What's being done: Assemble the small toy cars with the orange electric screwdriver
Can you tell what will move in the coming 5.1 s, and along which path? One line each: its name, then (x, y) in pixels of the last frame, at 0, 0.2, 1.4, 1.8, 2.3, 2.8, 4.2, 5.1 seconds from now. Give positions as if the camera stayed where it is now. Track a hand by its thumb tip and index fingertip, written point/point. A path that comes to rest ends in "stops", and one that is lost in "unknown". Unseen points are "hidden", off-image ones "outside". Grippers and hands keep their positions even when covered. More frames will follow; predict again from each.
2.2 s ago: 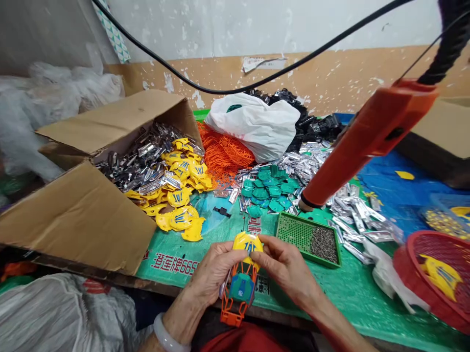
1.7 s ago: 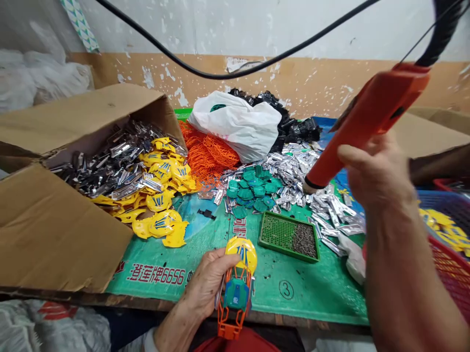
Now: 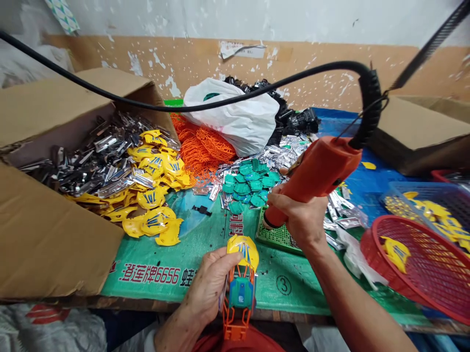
orange electric screwdriver: (310, 180) (332, 172) hidden (344, 203) (351, 203) (345, 180) (324, 190) (333, 224)
right hand: (268, 193)/(279, 192) (280, 189)/(293, 181) unknown

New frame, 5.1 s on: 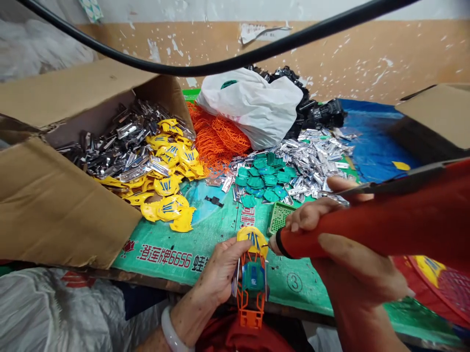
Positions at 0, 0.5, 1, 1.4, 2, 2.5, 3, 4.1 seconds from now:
orange electric screwdriver: (375, 223) (368, 226) (374, 225) (398, 232) (381, 181) (368, 184) (361, 187) (384, 206)
toy car with yellow hood: (253, 276) (251, 275) (252, 276) (250, 278) (251, 275) (253, 276) (257, 278) (262, 276)
left hand: (256, 241)/(256, 246) (256, 243)/(254, 247) (256, 241)/(256, 245) (255, 243)/(255, 247) (254, 242)/(256, 248) (256, 243)/(259, 246) (261, 250)/(264, 247) (263, 250)/(266, 244)
right hand: (321, 234)/(335, 183) (309, 240)/(320, 186) (300, 233)/(317, 194) (295, 243)/(309, 202) (306, 197)/(321, 196) (301, 198)/(316, 193) (295, 200)/(311, 197) (316, 220)/(329, 179)

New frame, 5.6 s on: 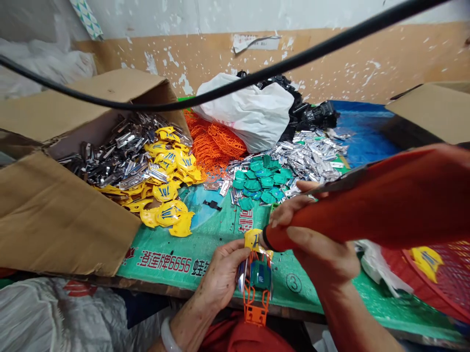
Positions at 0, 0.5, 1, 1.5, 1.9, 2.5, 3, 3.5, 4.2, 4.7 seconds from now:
orange electric screwdriver: (367, 205) (382, 139) (390, 95) stops
toy car with yellow hood: (257, 276) (249, 272) (251, 276) outside hidden hidden hidden hidden hidden hidden
left hand: (258, 249)/(259, 245) (250, 246)/(246, 245) (251, 258)/(251, 243) outside outside (172, 224)/(180, 217) (220, 201)/(222, 203) (211, 202)/(217, 205) (217, 229)/(217, 225) (212, 225)/(214, 222)
right hand: (290, 216)/(302, 182) (315, 176)/(350, 156) (258, 246)/(251, 230) unknown

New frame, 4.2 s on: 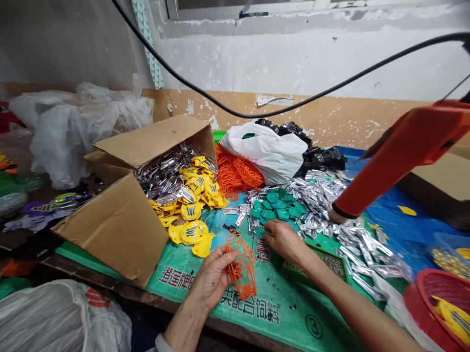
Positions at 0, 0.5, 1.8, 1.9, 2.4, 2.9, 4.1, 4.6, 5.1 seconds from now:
orange plastic car frame: (241, 265) (237, 259) (247, 252) (248, 253) (250, 255) (250, 260) stops
teal plastic car roof: hidden hidden (259, 259) (259, 260) (261, 261) (261, 264) stops
left hand: (239, 252)/(238, 249) (236, 247)/(236, 245) (252, 256)/(251, 250) (253, 256)/(251, 250) (254, 259)/(252, 254) (257, 258)/(257, 251) (255, 257)/(257, 256) stops
right hand: (264, 232)/(265, 234) (265, 240)/(256, 240) (258, 265)/(257, 245) (259, 266)/(256, 246) (259, 267)/(258, 252) (258, 271)/(257, 255) (260, 274)/(261, 263) (263, 272)/(265, 263) (259, 274)/(262, 258)

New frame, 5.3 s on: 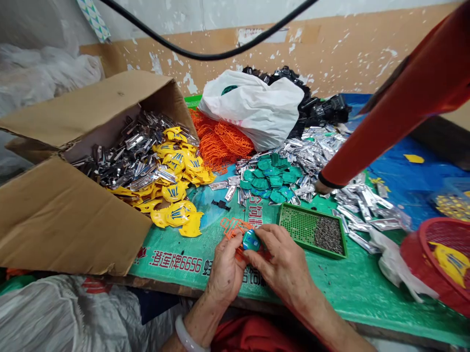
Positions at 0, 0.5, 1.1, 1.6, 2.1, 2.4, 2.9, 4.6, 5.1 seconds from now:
orange electric screwdriver: (389, 110) (389, 110) (389, 110) (389, 110) (389, 110) (389, 110) (389, 110) (453, 106) (389, 170)
orange plastic car frame: (239, 237) (239, 237) (241, 239) (241, 239) (241, 237) (243, 240) (244, 241) (259, 251) (261, 253)
teal plastic car roof: (250, 241) (250, 242) (251, 245) (251, 244) (253, 244) (254, 245) (254, 244) (263, 249) (263, 251)
left hand: (245, 233)/(248, 230) (247, 236)/(246, 233) (258, 245)/(255, 235) (258, 245)/(256, 234) (254, 241)/(255, 231) (246, 233)/(251, 232) (245, 233)/(248, 233) (268, 248)/(263, 238) (267, 250)/(266, 239)
right hand: (249, 249)/(250, 236) (250, 248)/(250, 238) (253, 252)/(252, 247) (250, 254)/(251, 240) (250, 253)/(253, 238) (254, 253)/(254, 241) (255, 252)/(254, 241) (328, 171)/(351, 156) (313, 192)/(323, 183)

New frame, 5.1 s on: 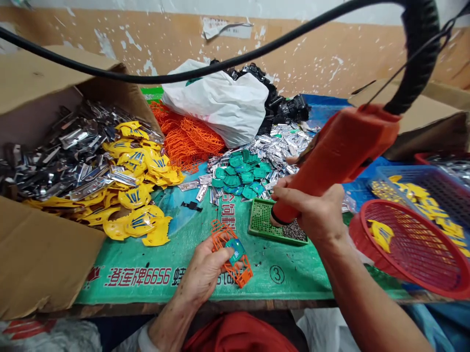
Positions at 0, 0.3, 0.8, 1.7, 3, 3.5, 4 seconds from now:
orange electric screwdriver: (330, 163) (332, 166) (328, 171) (334, 186) hidden hidden (361, 180)
left hand: (238, 249)/(237, 238) (240, 248)/(239, 239) (240, 249)/(237, 242) (239, 252)/(240, 239) (239, 251)/(242, 237) (240, 250)/(241, 238) (242, 257)/(241, 239)
right hand: (275, 187)/(284, 178) (277, 191)/(285, 188) (274, 192)/(284, 185) (288, 190)/(307, 174) unknown

